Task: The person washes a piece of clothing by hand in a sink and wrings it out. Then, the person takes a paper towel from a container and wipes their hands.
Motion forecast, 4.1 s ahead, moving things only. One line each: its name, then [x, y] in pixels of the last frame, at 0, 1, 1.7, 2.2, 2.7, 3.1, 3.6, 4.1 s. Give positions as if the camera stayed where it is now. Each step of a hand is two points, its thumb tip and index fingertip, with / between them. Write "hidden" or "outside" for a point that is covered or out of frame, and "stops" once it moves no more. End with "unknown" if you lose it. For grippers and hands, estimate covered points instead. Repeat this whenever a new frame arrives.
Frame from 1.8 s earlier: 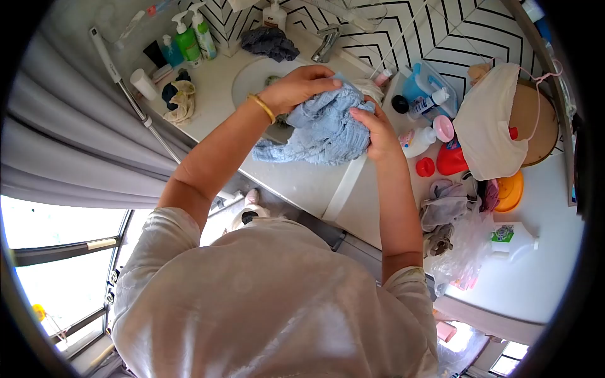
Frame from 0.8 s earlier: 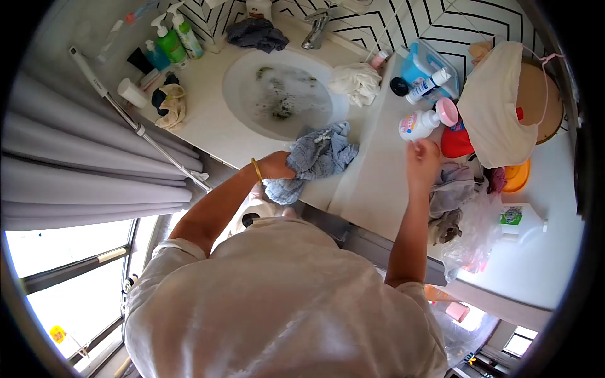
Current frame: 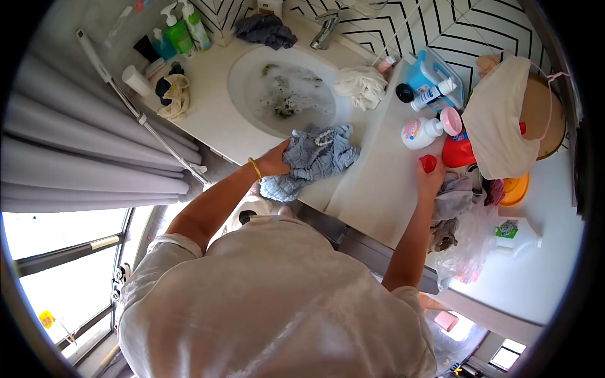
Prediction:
light blue garment: [315, 159] [258, 124] [253, 123] [269, 120] [279, 124] [311, 128] [325, 135] [313, 134]
red bottle cap: [428, 163] [299, 82] [272, 86] [336, 125] [403, 163] [402, 168] stops
left hand: [289, 169]/[292, 138] [233, 130]/[243, 108] [255, 127]/[243, 123] [262, 120]/[266, 102] [273, 118]/[287, 116] [301, 130]/[324, 119] [315, 134]/[340, 126] [303, 118]/[324, 113]
right hand: [421, 162]/[437, 155] [303, 99]/[310, 69] [277, 104]/[282, 74] [327, 129]/[348, 116] [403, 160]/[424, 159] [393, 169]/[403, 172] [352, 132]/[345, 141] [332, 121]/[325, 130]

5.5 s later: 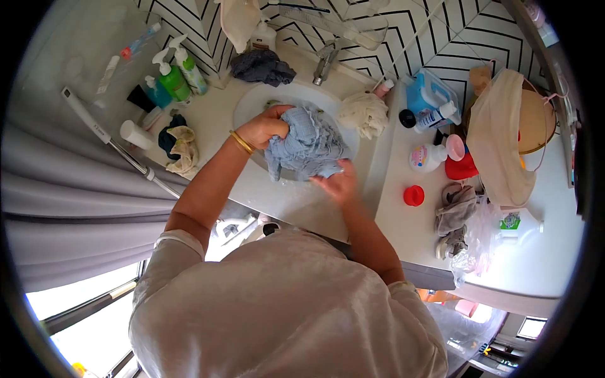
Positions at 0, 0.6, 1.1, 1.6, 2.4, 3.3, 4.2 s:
light blue garment: [307, 144] [325, 138] [299, 136] [290, 128] [309, 127] [299, 123] [310, 120]
left hand: [284, 136]/[307, 126] [285, 161]/[315, 190] [305, 126]/[315, 125] [302, 125]/[308, 124] [310, 121]/[317, 121] [309, 112]/[323, 111] [314, 113]/[321, 112]
right hand: [342, 161]/[327, 148] [359, 123]/[345, 110] [303, 171]/[316, 150] [303, 126]/[315, 120] [320, 111]/[331, 111] [292, 136]/[306, 126] [322, 104]/[332, 104]

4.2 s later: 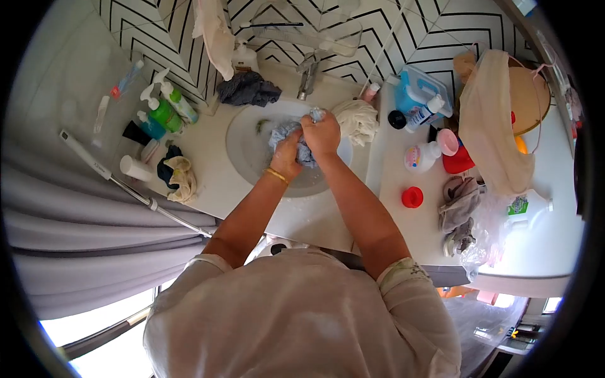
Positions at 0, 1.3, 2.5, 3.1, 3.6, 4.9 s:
light blue garment: [295, 138] [297, 127] [331, 189] [343, 200] [341, 207] [328, 189]
left hand: [298, 130]/[306, 128] [286, 114]/[294, 113] [319, 172]/[328, 186] [340, 171]/[353, 175] [342, 182]/[354, 188] [319, 156]/[338, 158]
right hand: [304, 120]/[315, 119] [297, 126]/[309, 117] [365, 189]/[361, 168] [369, 198]/[372, 183] [405, 205]/[412, 200] [351, 172]/[355, 160]

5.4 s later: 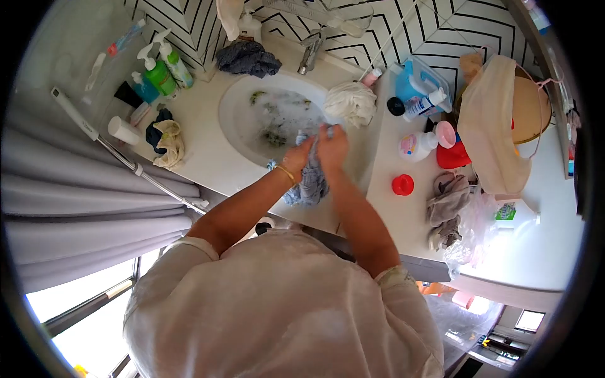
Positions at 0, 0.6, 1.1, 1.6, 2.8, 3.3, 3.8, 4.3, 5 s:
light blue garment: [312, 175] [297, 174] [316, 148] [326, 130] [254, 135] [270, 122] [263, 118] [246, 140] [276, 128]
left hand: [311, 135]/[321, 140] [310, 119]/[323, 125] [304, 91]/[316, 102] [270, 120]/[311, 114] [281, 132]/[288, 127] [273, 120]/[284, 119] [268, 114]/[271, 108] [262, 128]/[262, 121] [268, 120]/[281, 117]
right hand: [321, 129]/[328, 131] [308, 126]/[312, 126] [321, 118]/[322, 112] [369, 100]/[350, 95] [255, 136]/[263, 122] [271, 103]/[289, 96] [258, 112]/[276, 103] [247, 141]/[259, 128] [278, 131]/[288, 122]

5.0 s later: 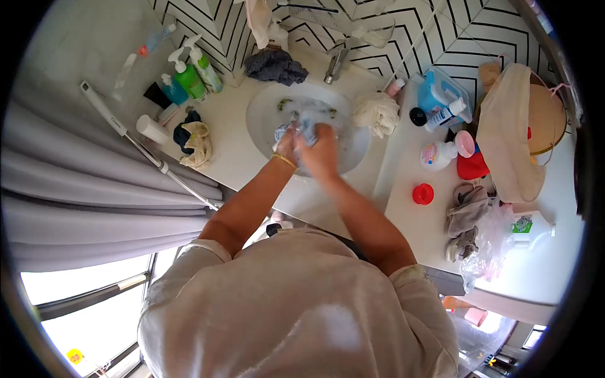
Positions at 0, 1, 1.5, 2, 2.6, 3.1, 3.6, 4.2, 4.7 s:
light blue garment: [302, 134] [316, 114] [316, 117] [303, 125] [317, 115] [319, 126] [320, 122] [300, 132] [315, 139]
left hand: [294, 126]/[307, 124] [291, 92]/[315, 90] [322, 124]/[318, 111] [325, 119]/[316, 101] [305, 93]/[322, 90] [313, 103]/[324, 105] [310, 104]/[326, 109] [307, 105]/[312, 104] [318, 119]/[317, 113]
right hand: [305, 136]/[315, 128] [342, 104]/[331, 99] [321, 106]/[332, 103] [320, 104]/[330, 105] [323, 103]/[333, 98] [328, 120]/[328, 117] [341, 94]/[336, 94] [309, 115]/[320, 98] [317, 104]/[328, 96]

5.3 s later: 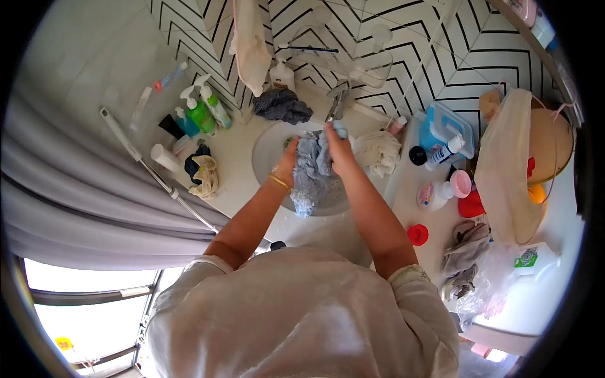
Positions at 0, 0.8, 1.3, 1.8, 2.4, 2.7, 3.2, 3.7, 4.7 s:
light blue garment: [311, 168] [313, 175] [310, 149] [302, 164] [313, 162] [295, 157] [313, 155] [322, 146] [294, 175]
left hand: [305, 141]/[320, 141] [297, 139]/[313, 139] [285, 132]/[294, 127] [277, 135]/[285, 123] [314, 160]/[310, 144] [307, 161]/[301, 138] [285, 123]/[312, 125] [295, 164]/[321, 183] [310, 177]/[311, 190]
right hand: [328, 126]/[327, 129] [309, 138]/[315, 128] [332, 109]/[339, 100] [332, 157]/[327, 121] [297, 148]/[304, 143] [287, 158]/[296, 152] [315, 151]/[331, 130] [335, 137]/[328, 132] [327, 180]/[331, 175]

